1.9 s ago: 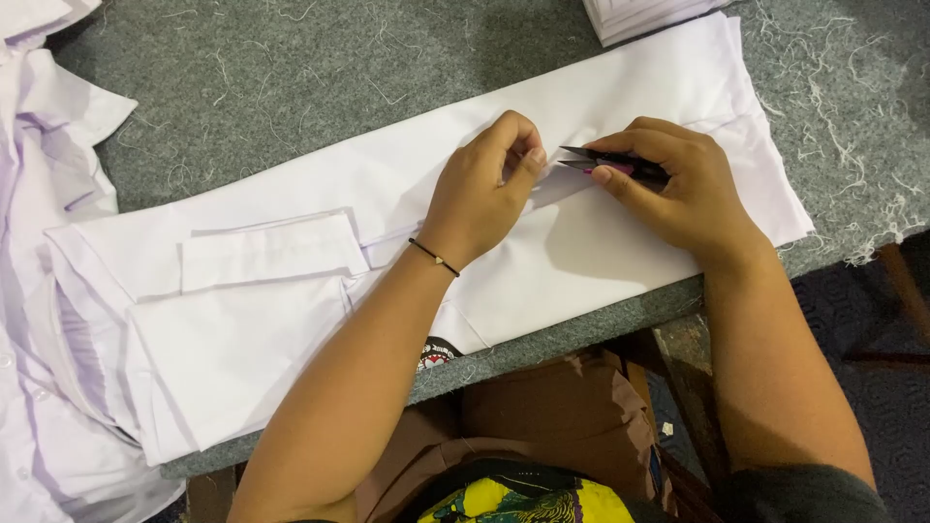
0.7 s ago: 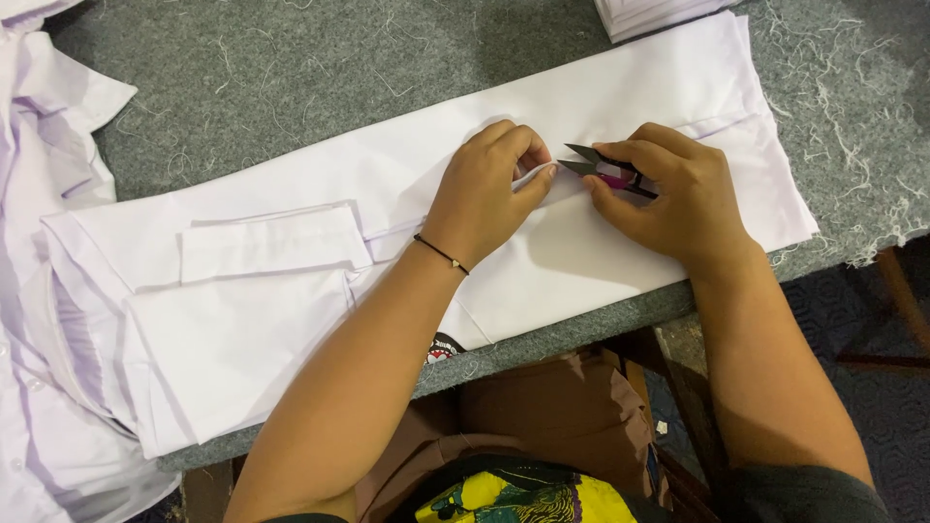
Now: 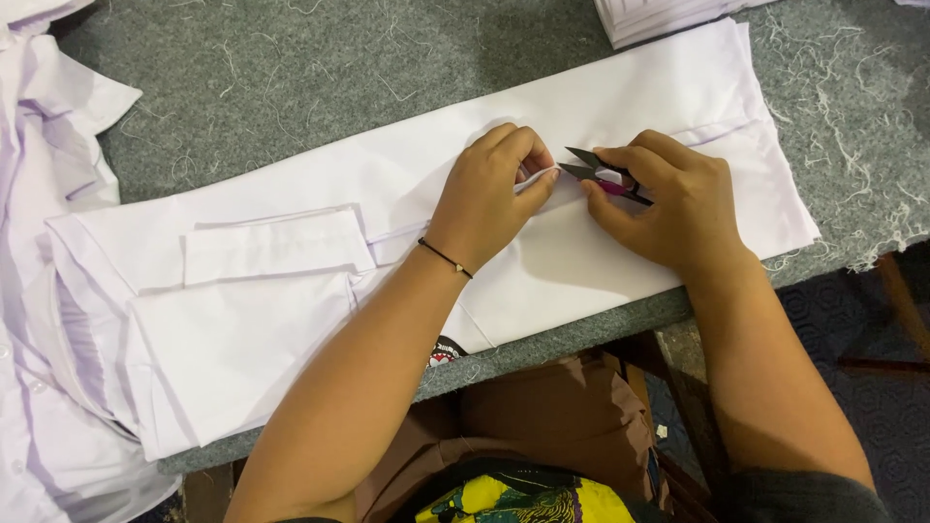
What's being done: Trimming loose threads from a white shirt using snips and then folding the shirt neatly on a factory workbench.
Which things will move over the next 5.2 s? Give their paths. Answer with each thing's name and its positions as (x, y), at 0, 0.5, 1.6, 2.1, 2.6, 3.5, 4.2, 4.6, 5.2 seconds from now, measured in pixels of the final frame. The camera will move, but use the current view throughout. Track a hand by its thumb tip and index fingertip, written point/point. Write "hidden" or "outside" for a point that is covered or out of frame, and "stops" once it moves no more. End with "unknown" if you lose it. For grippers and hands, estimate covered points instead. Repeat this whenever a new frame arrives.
black and pink thread snips: (607, 177) (602, 172) (609, 169) (619, 167) (601, 174) (594, 178) (607, 125) (601, 126) (592, 122)
left hand: (551, 170)/(544, 171) (552, 172)/(543, 173) (559, 160)/(550, 162) (553, 157)/(552, 154) (545, 142)/(547, 143) (544, 141)/(544, 148) (542, 145)/(539, 154) stops
right hand: (589, 181)/(603, 156) (587, 176)/(602, 155) (587, 171)/(605, 147) (598, 165)/(611, 145) (588, 175)/(592, 152) (576, 175)/(589, 154) (607, 143)/(583, 124) (596, 150)/(570, 140) (590, 144)/(575, 141)

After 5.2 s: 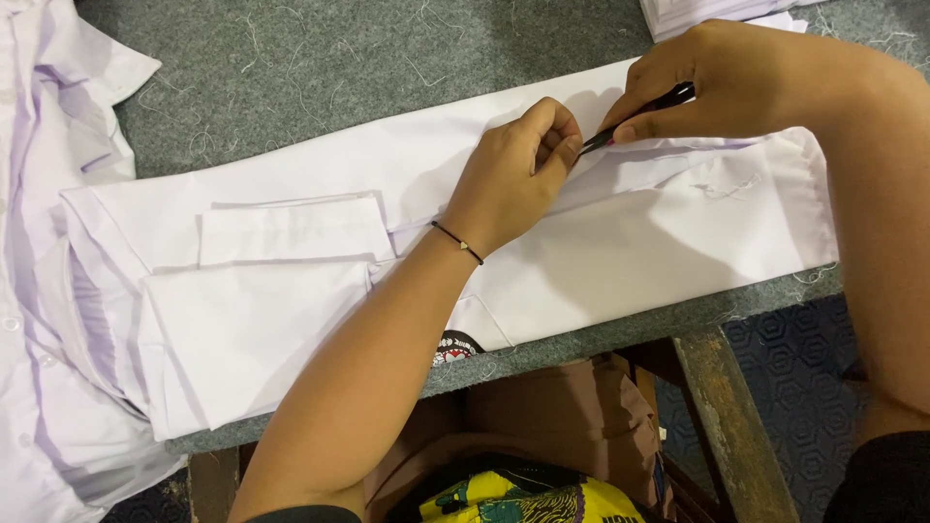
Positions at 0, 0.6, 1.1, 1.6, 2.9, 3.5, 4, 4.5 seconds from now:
black and pink thread snips: (636, 119) (635, 113) (655, 102) (685, 114) (929, 170) stops
left hand: (573, 141)/(571, 152) (575, 141)/(571, 150) (556, 115)/(557, 125) (537, 100)/(541, 112) (617, 225)/(630, 180) (617, 222)/(631, 185) (613, 225)/(621, 184) (613, 227)/(619, 187)
right hand: (626, 142)/(609, 137) (622, 138)/(613, 144) (638, 129)/(619, 118) (664, 135)/(634, 120) (706, 196)/(714, 182) (920, 168)/(925, 140) (734, 229)/(750, 162) (709, 248)/(728, 177)

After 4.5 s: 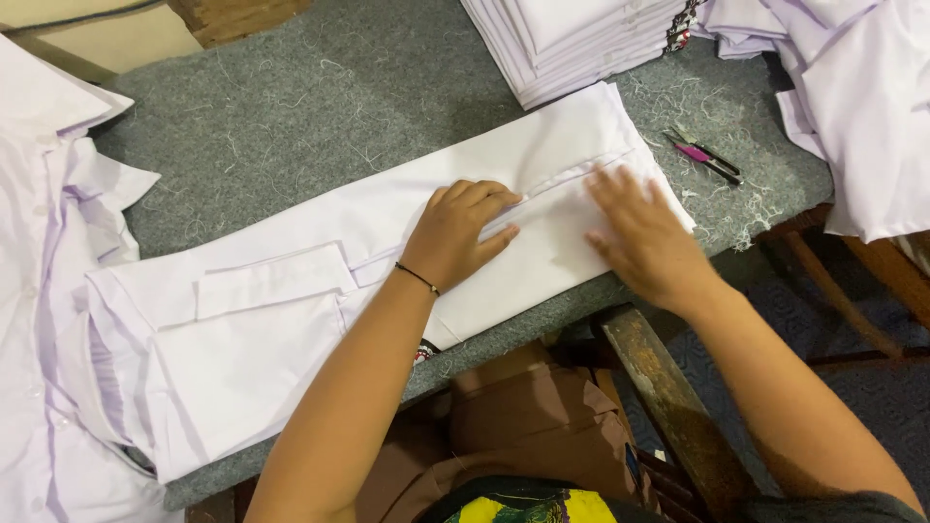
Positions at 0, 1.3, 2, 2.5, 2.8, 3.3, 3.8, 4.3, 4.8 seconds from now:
white shirt with logo patch: (392, 273) (392, 273) (392, 273) (392, 273) (392, 273) (406, 269) (408, 268) (398, 278) (358, 298)
left hand: (514, 231)/(515, 203) (390, 304)/(385, 262) (347, 296)/(330, 254) stops
right hand: (590, 236)/(587, 184) (554, 199)/(537, 171) (439, 247)/(420, 208) (559, 195)/(554, 154) (614, 170)/(615, 132) (634, 145)/(651, 154) (608, 148)/(625, 159) (613, 110)/(646, 143) (511, 209)/(526, 191)

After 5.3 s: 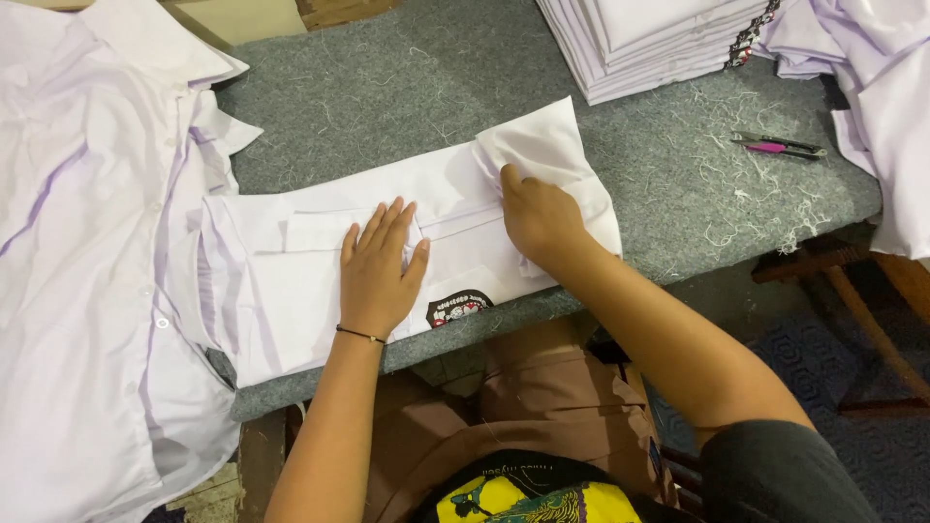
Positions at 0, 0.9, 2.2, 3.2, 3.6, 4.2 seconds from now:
left hand: (426, 243)/(414, 209) (534, 244)/(535, 215) (573, 121)/(562, 123) (538, 218)/(531, 199) (533, 224)/(530, 202) (535, 211)/(529, 198)
right hand: (511, 200)/(515, 190) (613, 250)/(608, 220) (629, 244)/(633, 258) (624, 255)/(624, 255) stops

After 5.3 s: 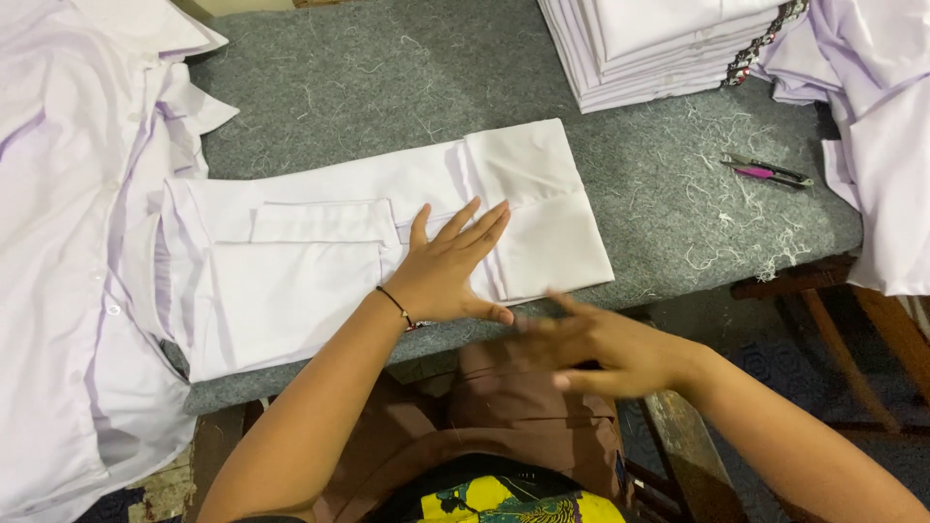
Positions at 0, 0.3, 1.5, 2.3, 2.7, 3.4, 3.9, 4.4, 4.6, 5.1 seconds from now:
left hand: (522, 325)/(509, 217) (522, 328)/(508, 216) (506, 266)/(508, 223) stops
right hand: (541, 386)/(553, 386) (541, 259)/(533, 206) (525, 251)/(511, 214) (510, 103)/(520, 54) (466, 142)/(448, 107) (529, 181)/(528, 142) (493, 191)/(489, 155) (538, 156)/(549, 123) (534, 206)/(543, 165) (507, 269)/(506, 220)

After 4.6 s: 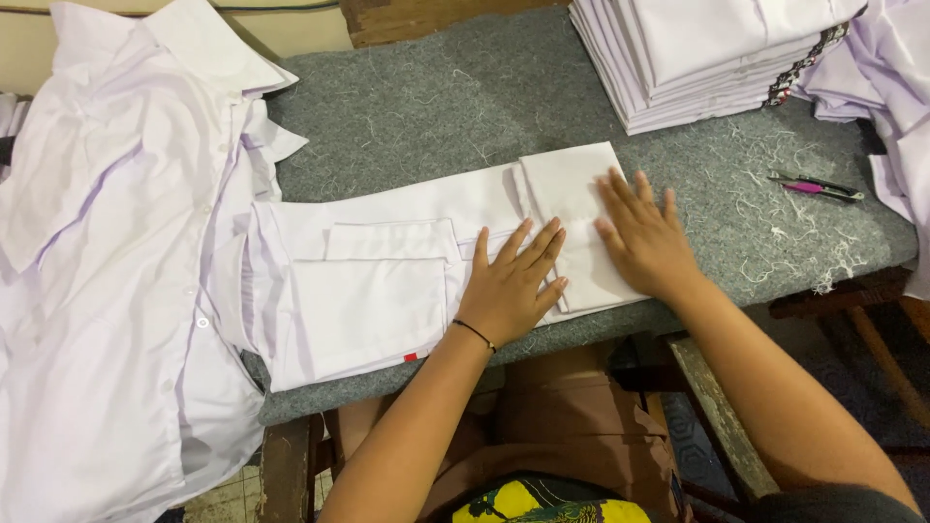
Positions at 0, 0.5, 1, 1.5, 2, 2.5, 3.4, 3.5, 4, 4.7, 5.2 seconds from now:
left hand: (562, 280)/(563, 233) (566, 283)/(559, 233) (534, 244)/(530, 227) (535, 216)/(531, 214) (538, 252)/(527, 249) (514, 226)/(518, 227) (594, 154)/(589, 150) (600, 148)/(592, 147) (568, 111)/(576, 120) (611, 208)/(607, 173) (504, 213)/(501, 178)
right hand: (593, 221)/(599, 183) (569, 282)/(566, 235) (600, 291)/(601, 242) (604, 290)/(604, 243) (606, 289)/(606, 241) (606, 289)/(606, 241) (610, 289)/(611, 243) (610, 288)/(611, 243) (613, 285)/(613, 241) (609, 287)/(607, 244) (655, 255)/(658, 243)

